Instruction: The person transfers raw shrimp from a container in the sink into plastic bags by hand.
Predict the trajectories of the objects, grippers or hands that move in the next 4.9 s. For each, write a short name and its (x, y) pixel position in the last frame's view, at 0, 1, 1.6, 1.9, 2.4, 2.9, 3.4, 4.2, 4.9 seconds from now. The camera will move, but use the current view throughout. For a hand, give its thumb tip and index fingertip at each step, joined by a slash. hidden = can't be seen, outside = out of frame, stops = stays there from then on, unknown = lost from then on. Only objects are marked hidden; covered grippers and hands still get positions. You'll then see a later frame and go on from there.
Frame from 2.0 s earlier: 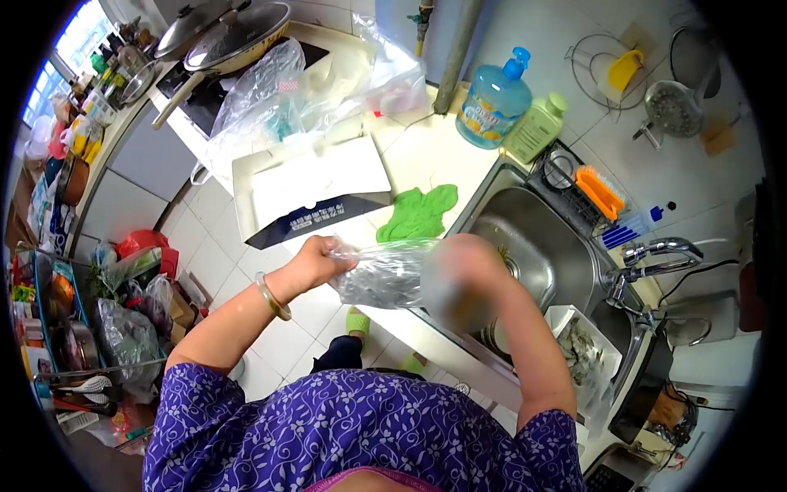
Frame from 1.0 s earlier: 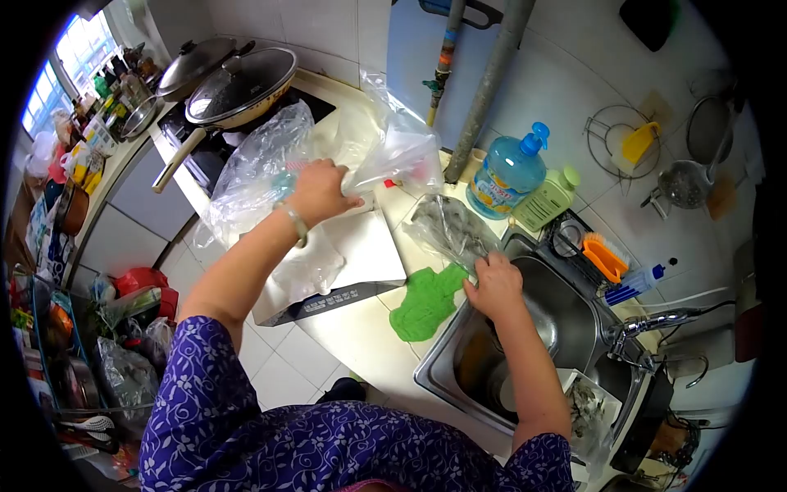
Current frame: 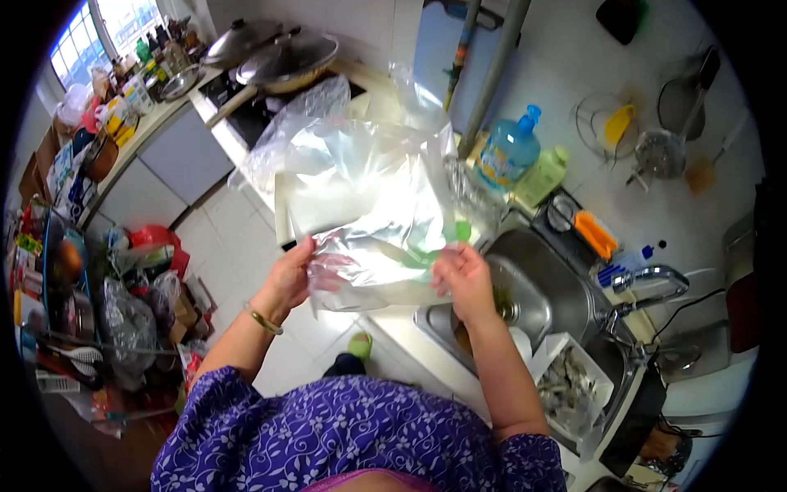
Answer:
clear plastic bag: (373, 219) (397, 320) (438, 337) (457, 348) (442, 326) (463, 350) (449, 326) (482, 352) (487, 352)
left hand: (311, 236)/(338, 237) (396, 376)/(395, 383) (423, 319)/(435, 319) (432, 388)/(448, 372) (431, 298)/(437, 296) (461, 361)/(478, 323) (422, 306)/(432, 301) (461, 365)/(485, 344) (465, 360)/(493, 332)
right hand: (435, 261)/(439, 247) (435, 337)/(438, 341) (478, 358)/(485, 369) (526, 348)/(523, 337) (475, 352)/(491, 328) (510, 335)/(512, 324) (516, 355)/(522, 319) (570, 378)/(579, 364) (599, 374)/(603, 366)

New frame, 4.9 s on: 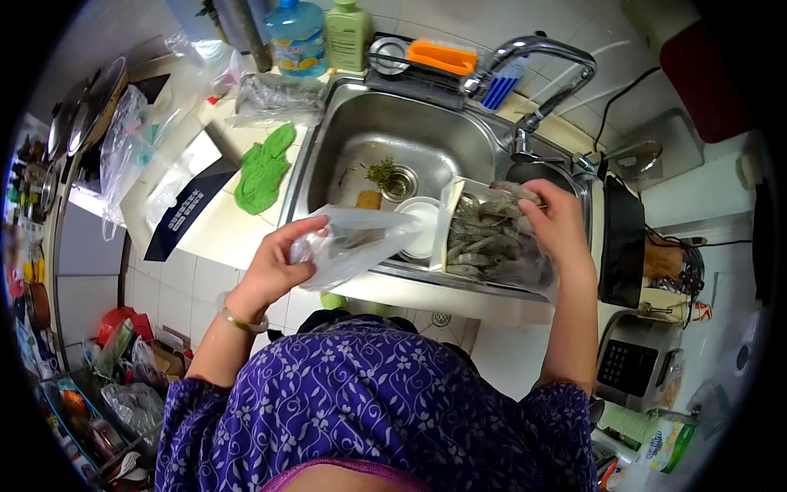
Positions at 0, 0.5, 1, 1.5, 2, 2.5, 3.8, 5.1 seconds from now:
clear plastic bag: (350, 244) (305, 223) (320, 203) (377, 262) (401, 276) (395, 269) (371, 264) (384, 271)
raw grey shrimp: (514, 193) (316, 218) (351, 235) (386, 253) (385, 255) (384, 257) hidden hidden
raw grey shrimp: hidden hidden hidden hidden hidden hidden (490, 245) (533, 206)
left hand: (310, 268)/(325, 222) (274, 229)/(278, 179) (279, 200)/(284, 174) (315, 273)/(339, 244) (339, 292)/(355, 259) (335, 286)/(348, 236) (312, 292)/(317, 230) (325, 297)/(329, 236)
right hand: (518, 208)/(516, 196) (341, 221)/(345, 205) (352, 228)/(370, 225) (431, 265)/(427, 245) (491, 231)/(487, 220) (530, 206)/(527, 197) (493, 252)/(481, 228) (532, 200)/(528, 195)

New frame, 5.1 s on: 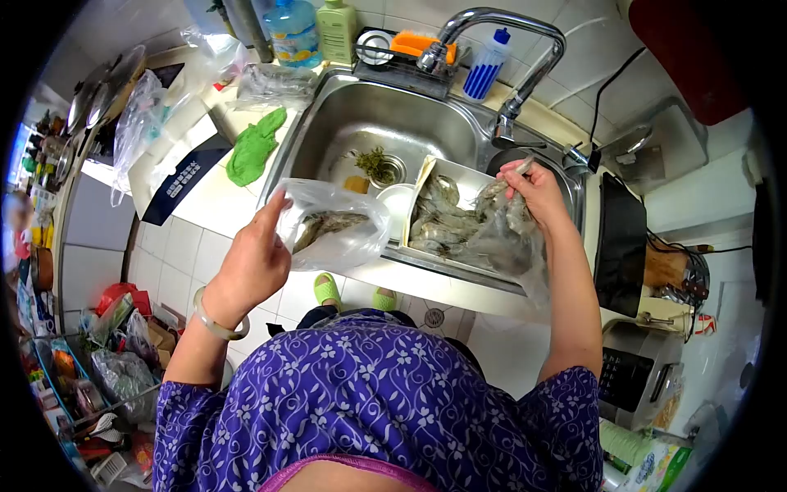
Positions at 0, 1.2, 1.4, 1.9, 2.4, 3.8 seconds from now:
clear plastic bag: (332, 228) (297, 213) (302, 218) (304, 221) stops
raw grey shrimp: hidden hidden (432, 190) (468, 182) (328, 213) hidden
left hand: (275, 247)/(282, 189) (242, 240)/(245, 179) (248, 246)/(250, 181) (252, 248)/(253, 184) (252, 247)/(257, 184) (241, 260)/(245, 193)
right hand: (503, 176)/(499, 173) (362, 174)/(358, 161) (435, 192)/(446, 186) (462, 182)/(467, 175) (351, 209)/(351, 199) (436, 189)/(437, 185)

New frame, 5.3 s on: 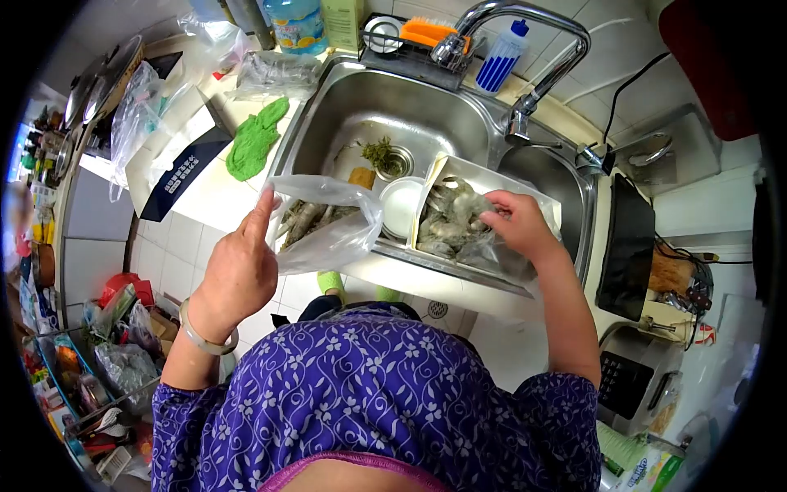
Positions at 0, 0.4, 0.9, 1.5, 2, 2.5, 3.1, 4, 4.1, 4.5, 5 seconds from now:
clear plastic bag: (323, 224) (315, 220) (314, 220) (320, 220) (311, 217) (307, 225) (309, 219) (298, 208) (304, 220) (317, 222) (318, 224)
raw grey shrimp: (478, 209) (326, 207) hidden hidden hidden hidden hidden hidden hidden hidden hidden
raw grey shrimp: hidden hidden hidden (485, 205) (363, 208) hidden hidden hidden hidden hidden hidden
left hand: (260, 255)/(266, 185) (261, 248)/(268, 184) (249, 254)/(256, 186) (254, 252)/(261, 185) (255, 250)/(260, 184) (241, 260)/(247, 190) (249, 254)/(256, 188) (232, 242)/(250, 183) (233, 243)/(256, 192) (234, 254)/(263, 199) (235, 256)/(262, 201)
right hand: (484, 221)/(480, 205) (356, 216)/(351, 204) (456, 197)/(456, 188) (488, 191)/(489, 192) (400, 187)/(397, 184) (448, 190)/(446, 181) (472, 181)/(469, 160) (383, 213)/(382, 214) (392, 212)/(392, 214) (480, 183)/(478, 174) (450, 192)/(454, 188)

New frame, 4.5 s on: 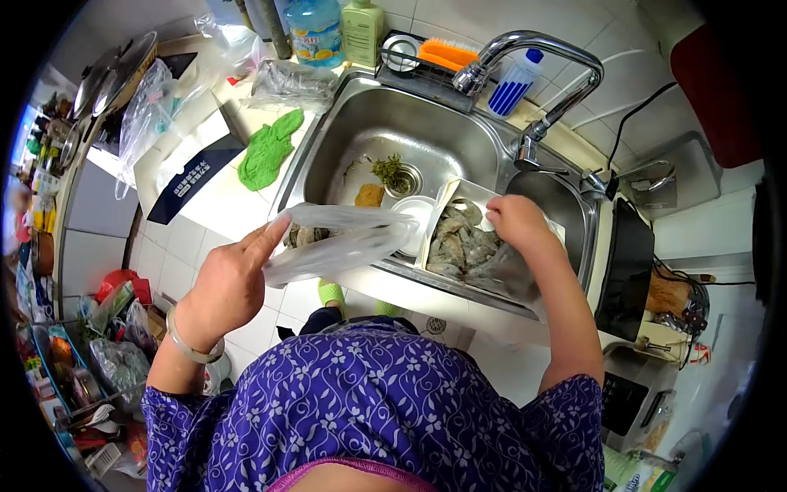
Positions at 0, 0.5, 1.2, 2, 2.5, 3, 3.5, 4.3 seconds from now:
clear plastic bag: (337, 242) (338, 244) (304, 244) (335, 249) (329, 245) (338, 248) (327, 251) (215, 215)
raw grey shrimp: hidden hidden hidden hidden hidden (457, 223) (430, 231) hidden
left hand: (251, 269)/(284, 217) (253, 271)/(284, 218) (250, 275)/(276, 212) (249, 280)/(276, 220) (251, 280)/(274, 217) (253, 286)/(277, 221) (253, 292)/(273, 225) (153, 218)/(175, 189)
right hand: (491, 208)/(489, 198) (460, 214)/(464, 210) (316, 243)/(310, 234) (483, 219)/(477, 211) (515, 206)/(514, 202) (477, 227)/(476, 214) (450, 235)/(428, 213) (267, 181)/(271, 176)

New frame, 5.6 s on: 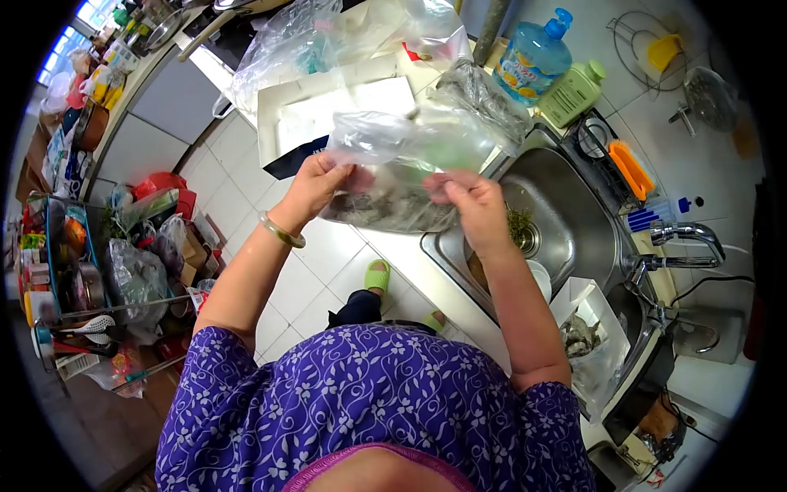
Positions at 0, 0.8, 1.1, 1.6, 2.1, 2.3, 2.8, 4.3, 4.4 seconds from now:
clear plastic bag: (396, 176) (411, 162) (401, 210) (389, 235) (378, 206) (383, 206) (395, 217) (403, 168) (406, 198)
left hand: (352, 168)/(364, 166) (333, 145)/(347, 144) (328, 210)/(329, 207) (332, 257)/(341, 254) (333, 241)/(342, 214) (342, 220)/(348, 202) (346, 219)/(354, 203) (356, 172)/(364, 165) (352, 198)/(364, 180)
right hand: (440, 188)/(432, 175) (440, 189)/(435, 168) (431, 237)/(429, 215) (417, 261)/(409, 247) (415, 211)/(416, 208) (417, 216)/(415, 207) (461, 229)/(448, 205) (436, 180)/(441, 164) (439, 202)/(440, 184)

